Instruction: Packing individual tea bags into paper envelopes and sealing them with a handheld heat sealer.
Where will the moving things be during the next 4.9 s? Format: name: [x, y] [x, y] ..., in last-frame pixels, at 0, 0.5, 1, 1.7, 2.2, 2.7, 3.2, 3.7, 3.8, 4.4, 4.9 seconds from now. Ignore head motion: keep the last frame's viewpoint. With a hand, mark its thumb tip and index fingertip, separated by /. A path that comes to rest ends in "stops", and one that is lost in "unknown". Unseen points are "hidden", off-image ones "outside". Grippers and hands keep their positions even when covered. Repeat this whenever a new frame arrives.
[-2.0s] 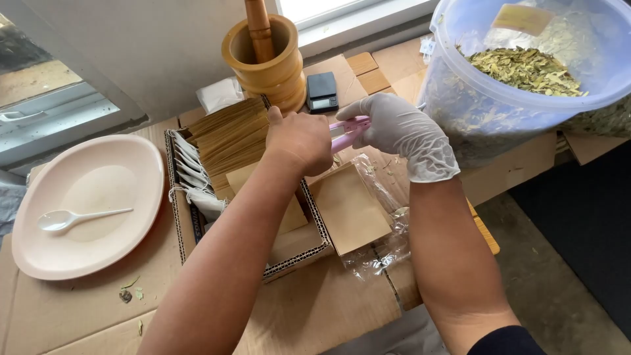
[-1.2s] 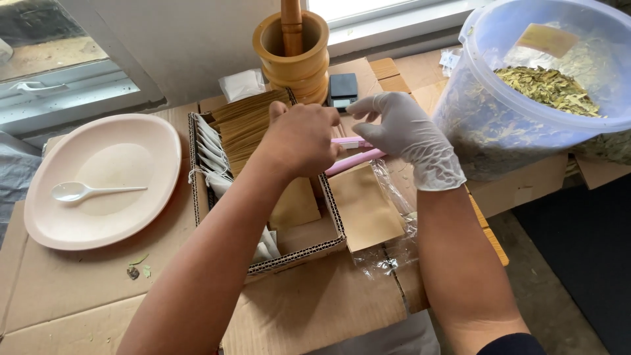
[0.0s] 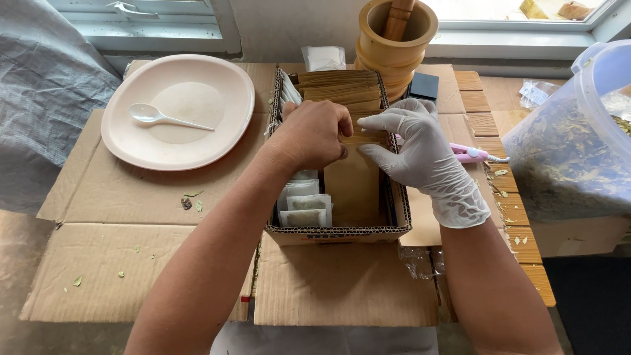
brown paper envelope: [352, 181] [346, 172] [351, 114] [353, 135] [345, 144] [347, 158] [356, 162] [359, 162] [335, 161] stops
left hand: [342, 154]/[348, 139] [342, 137]/[342, 138] [322, 82]/[320, 83] [322, 131]/[320, 110] [315, 142]/[313, 124] [328, 147]/[328, 142] [338, 157]/[330, 157] [334, 157]/[328, 158] [332, 153]/[324, 155] [338, 156]/[330, 147] [329, 148]/[326, 138]
right hand: [364, 149]/[361, 126] [360, 153]/[358, 127] [372, 131]/[386, 84] [374, 134]/[370, 102] [364, 140]/[363, 105] [370, 155]/[366, 137] [375, 161]/[378, 151] [377, 154]/[376, 143] [377, 154]/[374, 136] [372, 159]/[370, 148] [367, 152]/[364, 142]

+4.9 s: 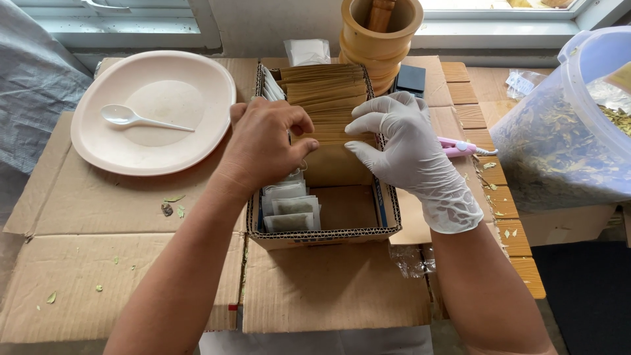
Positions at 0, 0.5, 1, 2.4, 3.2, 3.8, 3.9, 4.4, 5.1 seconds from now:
pink handheld heat sealer: [449, 147] [449, 147] [449, 147] [449, 147] [449, 147] [449, 147] [449, 147] [449, 147] [464, 155]
white tea bag: hidden [286, 160] [287, 159] [289, 133] [347, 167] [340, 168] [345, 174] stops
left hand: [314, 147]/[311, 136] [281, 155]/[281, 152] [285, 144]/[278, 154] [284, 145]/[284, 105] [323, 163]/[327, 144] [329, 158]/[326, 139] [334, 154]/[330, 136] [388, 135]/[395, 128] [439, 158]/[422, 160]
right hand: [354, 150]/[350, 139] [331, 169]/[321, 159] [326, 176]/[314, 166] [324, 157]/[312, 134] [352, 162]/[341, 138] [357, 156]/[350, 131] [357, 154]/[352, 133] [396, 138]/[393, 122] [429, 160]/[424, 143]

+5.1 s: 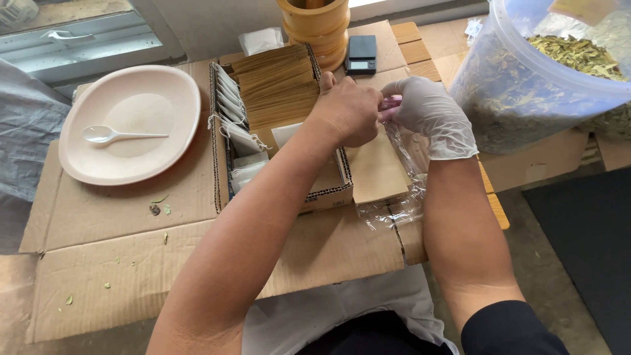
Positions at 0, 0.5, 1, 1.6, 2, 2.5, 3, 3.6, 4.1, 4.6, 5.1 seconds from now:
pink handheld heat sealer: [390, 104] [372, 87] [280, 110] [259, 105] [258, 100] [267, 103] [260, 104] [253, 100] stops
left hand: [383, 113]/[372, 119] [299, 121]/[299, 108] [284, 148]/[270, 136] [271, 135]/[269, 131] [263, 136]/[258, 118] [266, 130]/[250, 111] [271, 140]/[254, 105] [260, 130]/[243, 102] [262, 129]/[245, 105] [262, 130]/[247, 109] [272, 126]/[264, 108]
right hand: [383, 119]/[377, 104] [404, 98]/[390, 78] [318, 114]/[312, 83] [301, 118]/[300, 81] [302, 122]/[302, 89] [303, 126]/[301, 97] [300, 122]/[302, 100] [297, 118]/[296, 93] [292, 117]/[292, 94] [294, 116]/[293, 96] [293, 116]/[293, 99]

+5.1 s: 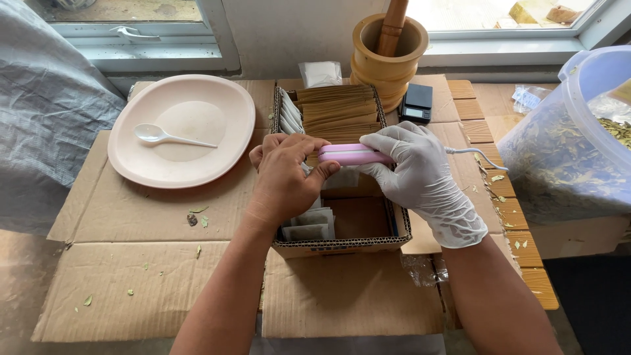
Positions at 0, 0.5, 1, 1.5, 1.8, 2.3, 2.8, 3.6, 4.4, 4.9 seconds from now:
right hand: [358, 160]/[362, 144] [362, 157]/[370, 142] [364, 157]/[376, 151] stops

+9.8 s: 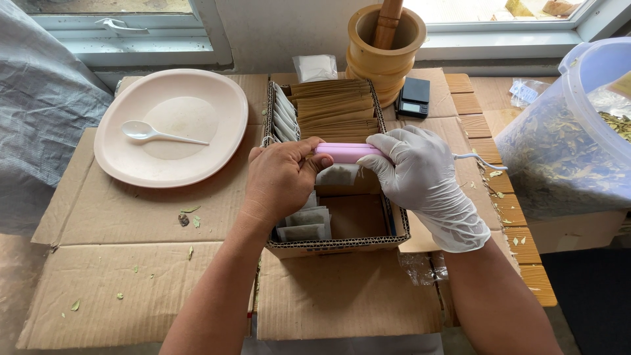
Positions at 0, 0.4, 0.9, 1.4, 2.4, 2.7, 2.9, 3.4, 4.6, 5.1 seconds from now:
pink handheld heat sealer: [352, 153] [352, 152] [352, 153] [354, 152] [357, 143] [357, 141] [358, 142] [369, 138] [402, 127] [459, 138]
left hand: [331, 154]/[326, 141] [333, 155]/[327, 142] [332, 155]/[327, 142] [337, 168]/[321, 134] [324, 174]/[319, 136] [324, 179]/[319, 142] [331, 183]/[317, 129] [349, 166]/[329, 117] [383, 136]/[371, 97] [432, 146]/[420, 126]
right hand: [361, 156]/[369, 146] [361, 156]/[370, 147] [361, 156]/[370, 147] [362, 157]/[370, 146] [364, 148]/[371, 132] [364, 150]/[374, 134] [365, 152]/[373, 134] [373, 150]/[386, 125] [399, 144]/[413, 112] [453, 155]/[460, 126]

